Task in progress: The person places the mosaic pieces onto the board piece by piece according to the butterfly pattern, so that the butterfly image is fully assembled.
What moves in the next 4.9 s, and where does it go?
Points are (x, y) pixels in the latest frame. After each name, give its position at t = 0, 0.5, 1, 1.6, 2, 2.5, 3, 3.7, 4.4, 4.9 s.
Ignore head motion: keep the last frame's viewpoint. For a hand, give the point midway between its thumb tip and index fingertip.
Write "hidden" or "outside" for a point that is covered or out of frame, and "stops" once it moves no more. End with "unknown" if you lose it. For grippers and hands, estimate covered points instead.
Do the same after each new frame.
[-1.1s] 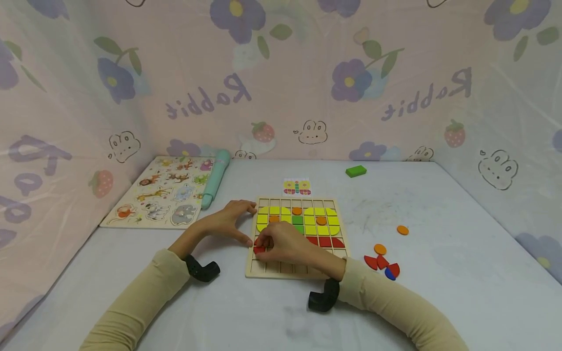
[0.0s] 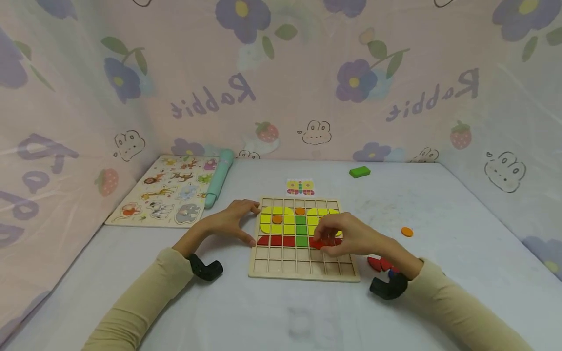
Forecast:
red quarter-circle mosaic piece: (317, 244) (348, 254) (347, 254) stops
orange round mosaic piece: (407, 232) (407, 232) (407, 232) (407, 232) (407, 232) (407, 232) (407, 232) (371, 234) (332, 254) (331, 256)
right hand: (321, 247) (351, 257) (352, 255) (349, 255) (348, 255) (391, 233) (406, 234) (373, 239) (332, 258) (332, 260)

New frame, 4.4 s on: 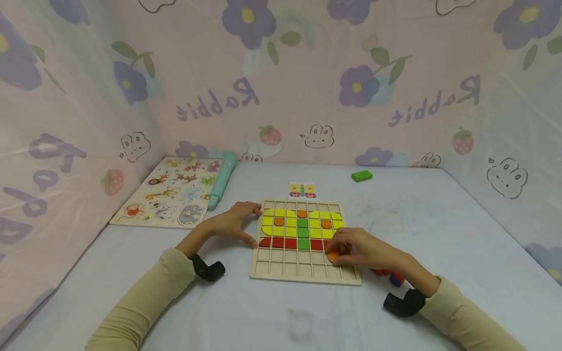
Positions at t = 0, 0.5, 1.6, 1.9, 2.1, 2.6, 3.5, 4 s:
red quarter-circle mosaic piece: (400, 278) (400, 278) (400, 278) (400, 278) (400, 278) (400, 278) (392, 269) (394, 268)
right hand: (333, 260) (333, 263) (350, 253) (376, 246) (388, 253) (391, 257) (394, 273) (398, 269)

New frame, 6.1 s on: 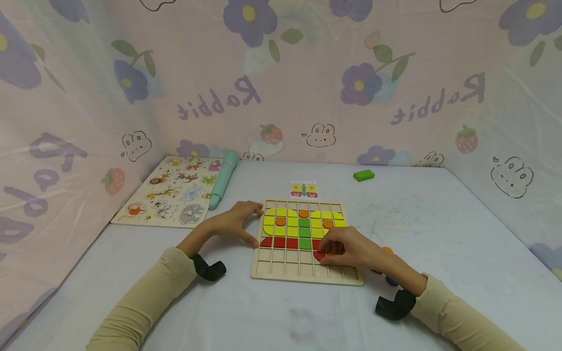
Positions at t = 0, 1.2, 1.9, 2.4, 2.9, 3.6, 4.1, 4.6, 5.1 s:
blue semicircle mosaic piece: (391, 281) (391, 281) (389, 275) (367, 257) (313, 249) (304, 253) stops
right hand: (323, 259) (390, 263) (396, 280) (371, 262) (317, 253) (307, 256) (308, 255) (356, 244) (388, 260)

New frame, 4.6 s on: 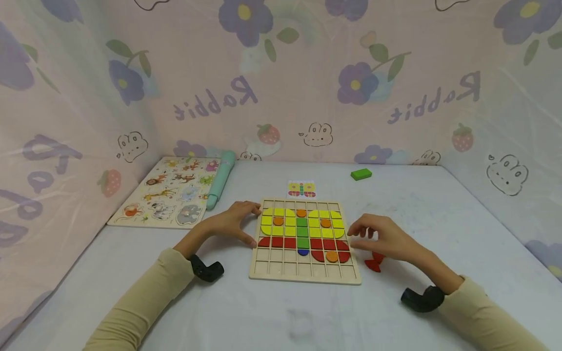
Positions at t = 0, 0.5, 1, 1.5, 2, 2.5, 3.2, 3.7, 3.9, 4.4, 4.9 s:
red quarter-circle mosaic piece: (378, 257) (378, 257) (377, 252) (377, 250) (358, 243) (297, 249) (289, 253) stops
right hand: (354, 243) (385, 258) (380, 257) (379, 255) (359, 245) (298, 250) (289, 256) (289, 255) (289, 256) (319, 240) (385, 242)

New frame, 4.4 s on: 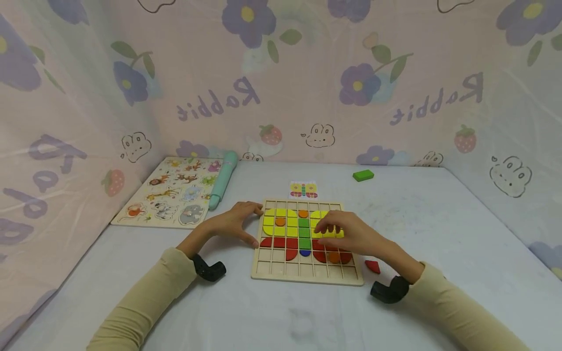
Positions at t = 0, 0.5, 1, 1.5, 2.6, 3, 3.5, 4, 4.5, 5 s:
orange round mosaic piece: (387, 246) (387, 246) (386, 247) (359, 239) (279, 253) stops
right hand: (321, 241) (387, 243) (389, 249) (359, 241) (277, 256) (277, 257) (298, 242) (364, 256) (375, 269) (376, 264)

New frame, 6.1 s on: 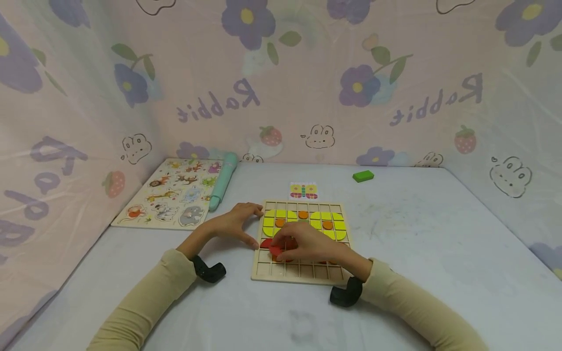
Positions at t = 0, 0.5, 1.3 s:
right hand: (276, 254) (267, 256) (265, 257)

